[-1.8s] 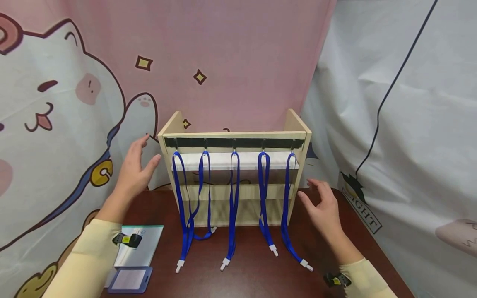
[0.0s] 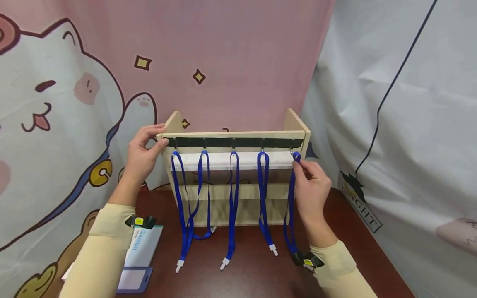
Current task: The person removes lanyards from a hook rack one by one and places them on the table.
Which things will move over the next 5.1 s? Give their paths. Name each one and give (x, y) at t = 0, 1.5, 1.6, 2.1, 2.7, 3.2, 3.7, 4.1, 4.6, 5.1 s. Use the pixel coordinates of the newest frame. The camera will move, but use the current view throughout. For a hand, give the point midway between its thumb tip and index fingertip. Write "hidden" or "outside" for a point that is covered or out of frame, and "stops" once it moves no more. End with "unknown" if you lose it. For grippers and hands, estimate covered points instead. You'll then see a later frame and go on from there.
blue lanyard with white clip: (290, 211) (327, 169) (327, 168) (326, 166) (323, 182) (326, 201) (323, 215) (320, 217) (312, 218) (315, 215)
right hand: (301, 160) (349, 127) (348, 127) (343, 132) (343, 151) (343, 174) (334, 186) (324, 196) (316, 206) (315, 198)

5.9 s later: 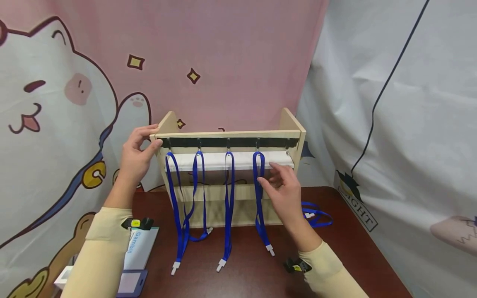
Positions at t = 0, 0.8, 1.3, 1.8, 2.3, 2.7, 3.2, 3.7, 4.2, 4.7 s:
blue lanyard with white clip: (259, 204) (256, 203) (256, 202) (253, 194) (281, 196) (307, 197) (328, 199) (336, 199) (328, 202) (332, 214)
right hand: (268, 172) (260, 168) (261, 167) (267, 163) (301, 160) (330, 162) (354, 161) (359, 162) (354, 167) (356, 186)

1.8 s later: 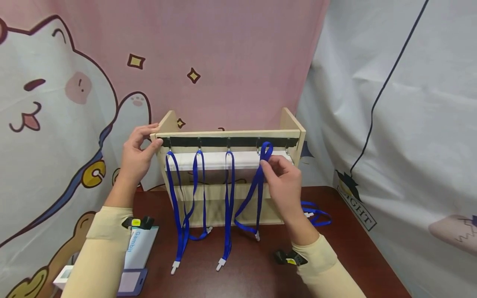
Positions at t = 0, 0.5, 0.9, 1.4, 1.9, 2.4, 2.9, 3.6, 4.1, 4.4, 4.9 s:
blue lanyard with white clip: (253, 194) (281, 195) (307, 196) (327, 198) (335, 199) (328, 201) (332, 213) (328, 231) (328, 234) (327, 235) (324, 235)
right hand: (268, 162) (301, 160) (330, 162) (354, 161) (359, 162) (353, 167) (356, 186) (346, 211) (340, 221) (335, 227) (332, 232)

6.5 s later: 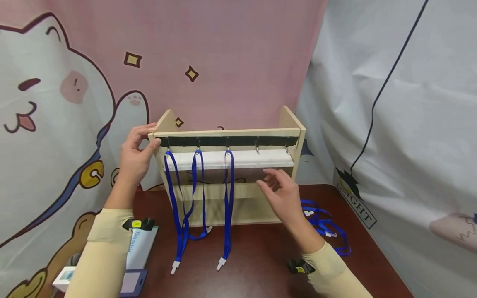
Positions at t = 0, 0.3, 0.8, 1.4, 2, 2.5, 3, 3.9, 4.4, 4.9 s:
blue lanyard with white clip: (229, 209) (229, 209) (229, 209) (231, 210) (240, 201) (271, 199) (289, 202) (285, 215) (290, 231) (286, 245)
right hand: (265, 178) (244, 169) (232, 161) (234, 158) (247, 157) (287, 150) (302, 154) (301, 178) (308, 197) (296, 209)

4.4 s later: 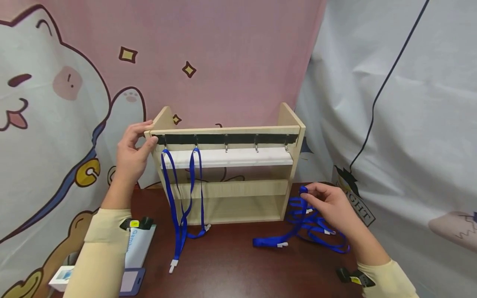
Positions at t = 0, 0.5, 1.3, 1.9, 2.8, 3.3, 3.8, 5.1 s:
blue lanyard with white clip: (290, 233) (286, 246) (276, 246) (272, 248) (269, 244) stops
right hand: (308, 196) (295, 208) (274, 223) (269, 239) (266, 239) (243, 209) (210, 173) (198, 160)

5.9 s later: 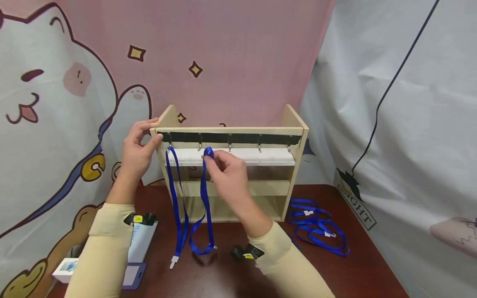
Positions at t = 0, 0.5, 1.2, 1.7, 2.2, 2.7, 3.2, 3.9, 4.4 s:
blue lanyard with white clip: (205, 204) (223, 208) (243, 206) (240, 213) (235, 226) (232, 235) (230, 237) (231, 241) (231, 242)
right hand: (210, 162) (227, 166) (249, 166) (245, 173) (240, 185) (242, 205) (240, 217) (244, 238) (244, 245)

